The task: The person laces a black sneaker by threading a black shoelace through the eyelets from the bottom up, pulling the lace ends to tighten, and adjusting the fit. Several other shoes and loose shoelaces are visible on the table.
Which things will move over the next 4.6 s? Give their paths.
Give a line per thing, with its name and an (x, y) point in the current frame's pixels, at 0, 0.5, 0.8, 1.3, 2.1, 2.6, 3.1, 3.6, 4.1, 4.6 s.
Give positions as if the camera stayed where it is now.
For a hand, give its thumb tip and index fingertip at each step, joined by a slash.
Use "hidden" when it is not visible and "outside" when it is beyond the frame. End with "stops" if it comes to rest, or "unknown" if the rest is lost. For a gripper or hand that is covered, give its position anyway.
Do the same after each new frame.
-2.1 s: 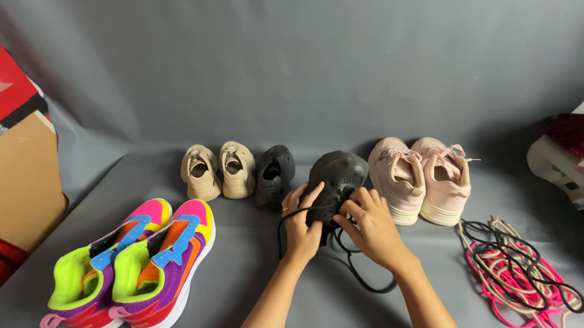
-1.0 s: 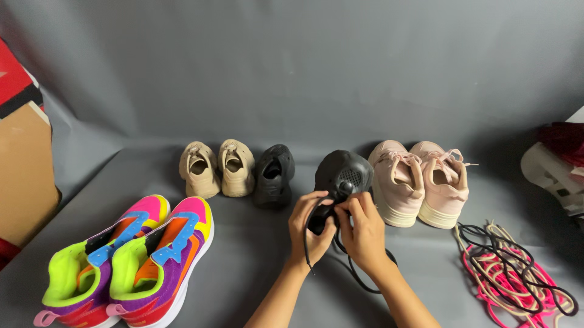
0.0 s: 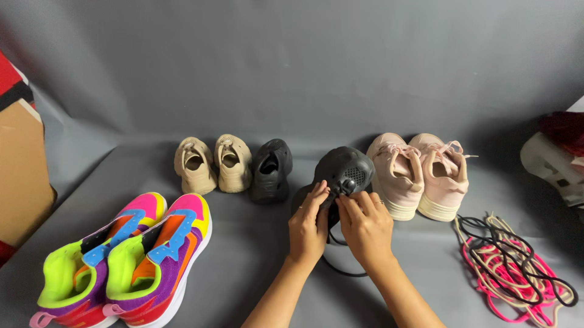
black sneaker: (340, 180) (292, 178) (312, 175) (324, 180) (319, 182) (327, 187) (308, 182) (324, 186) (334, 189) (313, 180)
black shoelace: (334, 237) (323, 233) (326, 226) (334, 235) (338, 213) (336, 231) (332, 228) (345, 228) (343, 234) (335, 231)
left hand: (323, 205)/(325, 189) (276, 186)/(274, 179) (296, 187)/(292, 180) (329, 200)/(307, 184) (331, 207)/(292, 177) (326, 208)/(299, 177) (318, 202)/(279, 176) (328, 203)/(295, 172) (333, 209)/(306, 177) (318, 200)/(286, 172)
right hand: (339, 200)/(341, 196) (311, 250)/(310, 245) (373, 188)/(396, 167) (340, 205)/(344, 191) (336, 211)/(339, 198) (343, 212)/(345, 205) (339, 219)/(340, 204) (384, 188)/(381, 178) (350, 210)/(349, 200) (334, 220)/(331, 206)

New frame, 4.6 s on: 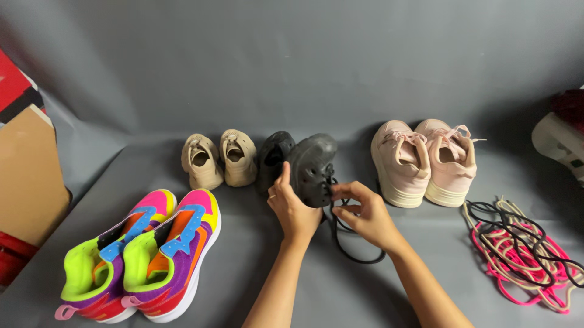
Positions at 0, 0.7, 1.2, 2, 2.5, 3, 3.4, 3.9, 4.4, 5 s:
black sneaker: (312, 171) (313, 173) (340, 172) (355, 164) (342, 180) (328, 173) (352, 180) (324, 174) (340, 179) (326, 171)
black shoelace: (337, 221) (340, 202) (365, 177) (357, 183) (359, 186) (345, 183) (370, 196) (345, 203) (360, 193) (319, 262)
left hand: (319, 191)/(284, 165) (330, 192)/(331, 182) (348, 192)/(344, 201) (348, 208)/(333, 210) (359, 196)/(353, 200) (342, 196)/(325, 188) (362, 234)/(353, 236) (353, 193)/(333, 184) (380, 235)/(372, 235) (349, 194)/(296, 153)
right hand: (335, 210)/(332, 196) (340, 198)/(343, 187) (374, 172)/(378, 167) (382, 174)/(385, 170) (372, 182)/(376, 187) (361, 187)/(362, 189) (384, 175)/(386, 172) (356, 193)/(356, 185) (370, 178)/(376, 177) (354, 194)/(357, 187)

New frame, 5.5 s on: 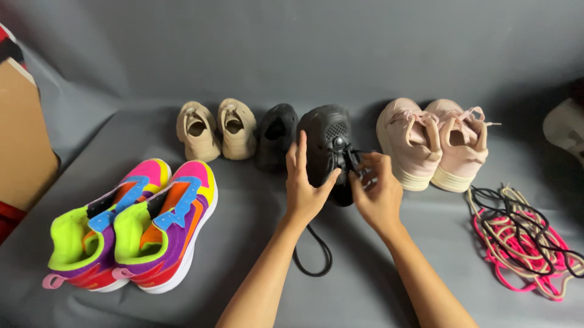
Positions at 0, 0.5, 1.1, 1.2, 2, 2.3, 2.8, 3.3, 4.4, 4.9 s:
black sneaker: (327, 150) (337, 156) (346, 159) (345, 161) (340, 152) (340, 153) (339, 156) (339, 155) (334, 163) (320, 158)
black shoelace: (318, 241) (321, 247) (327, 248) (327, 247) (326, 246) (328, 245) (326, 245) (329, 242) (323, 245) (325, 254)
left hand: (338, 173)/(300, 134) (343, 181)/(316, 139) (348, 185)/(329, 144) (348, 185)/(328, 144) (344, 171)/(319, 137) (346, 174)/(321, 137) (346, 175)/(318, 138) (343, 175)/(314, 137) (338, 178)/(309, 140) (337, 188)/(342, 165)
right hand: (355, 174)/(368, 161) (356, 170)/(361, 161) (363, 173)/(368, 169) (362, 176)/(367, 172) (375, 161)/(370, 155) (365, 166)/(365, 157) (359, 174)/(363, 174) (363, 174)/(360, 162) (346, 183)/(345, 187) (346, 182)/(352, 173)

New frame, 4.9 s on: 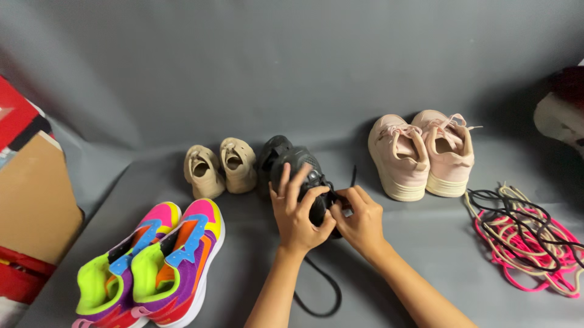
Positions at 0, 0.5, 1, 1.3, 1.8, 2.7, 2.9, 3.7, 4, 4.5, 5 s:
black sneaker: (306, 182) (321, 184) (332, 179) (338, 173) (329, 183) (334, 180) (352, 177) (329, 183) (355, 173) (334, 178) (311, 184)
black shoelace: (322, 273) (323, 279) (328, 281) (323, 261) (324, 262) (322, 261) (333, 265) (342, 243) (346, 268) (330, 242) (319, 241)
left hand: (325, 208)/(325, 187) (330, 195)/(330, 194) (352, 208)/(342, 213) (351, 213)/(331, 216) (337, 192)/(326, 189) (342, 187)/(335, 181) (349, 237)/(348, 235) (340, 190)/(336, 191) (361, 235)/(357, 239) (325, 191)/(296, 161) (313, 188)/(277, 161)
right hand: (334, 202)/(338, 192) (339, 194)/(343, 185) (363, 177)/(367, 176) (357, 187)/(355, 182) (349, 192)/(352, 185) (354, 185)/(356, 179) (378, 170)/(383, 166) (349, 188)/(350, 183) (372, 169)/(377, 167) (359, 182)/(360, 173) (361, 212)/(356, 211)

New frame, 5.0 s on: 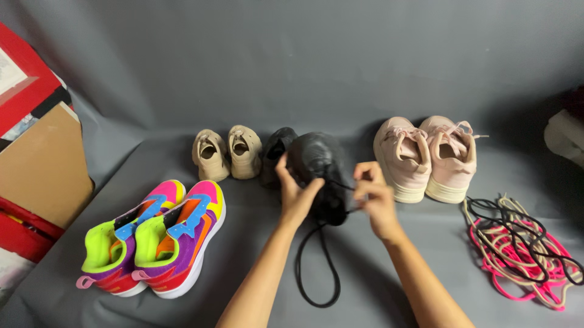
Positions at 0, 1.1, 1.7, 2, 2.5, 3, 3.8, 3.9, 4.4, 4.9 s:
black sneaker: (318, 174) (330, 179) (336, 180) (338, 179) (335, 175) (336, 177) (333, 175) (335, 175) (340, 181) (332, 166)
black shoelace: (321, 228) (312, 243) (313, 245) (322, 253) (319, 241) (321, 245) (318, 247) (318, 246) (353, 232) (339, 190)
left hand: (320, 178)/(288, 149) (324, 190)/(305, 142) (335, 200)/(313, 146) (342, 202)/(314, 149) (332, 195)/(326, 158) (329, 195)/(325, 163) (336, 197)/(324, 159) (336, 201)/(325, 161) (334, 204)/(325, 164) (313, 179)/(308, 175)
right hand: (364, 204)/(360, 203) (348, 189)/(350, 174) (342, 192)/(349, 188) (345, 192)/(349, 189) (354, 184)/(355, 178) (339, 189)/(343, 182) (347, 187)/(351, 178) (349, 186)/(349, 180) (347, 196)/(355, 190) (343, 206)/(355, 213)

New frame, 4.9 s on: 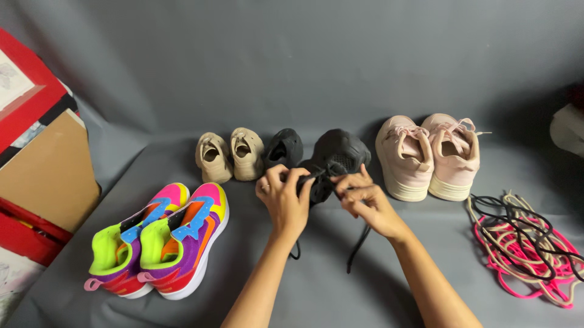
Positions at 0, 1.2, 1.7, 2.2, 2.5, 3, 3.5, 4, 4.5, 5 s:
black sneaker: (330, 166) (348, 183) (344, 190) (346, 186) (340, 185) (341, 184) (338, 182) (315, 179) (320, 177) (311, 185)
black shoelace: (338, 190) (360, 225) (346, 229) (363, 236) (350, 241) (360, 240) (359, 241) (357, 229) (342, 235) (341, 241)
left hand: (311, 180)/(306, 175) (338, 189)/(335, 187) (318, 183)/(321, 179) (335, 180)/(330, 177) (322, 175)/(318, 175) (331, 185)/(327, 182) (330, 186)/(326, 181) (290, 166)/(288, 170) (305, 195)/(297, 192) (317, 207)/(287, 170)
right hand: (341, 205)/(353, 212) (347, 200)/(356, 201) (384, 303)/(378, 297) (344, 198)/(346, 205) (356, 222)/(352, 229) (353, 199)/(356, 194) (349, 192)/(348, 185) (337, 222)/(337, 226) (339, 195)/(346, 184) (325, 210)/(330, 205)

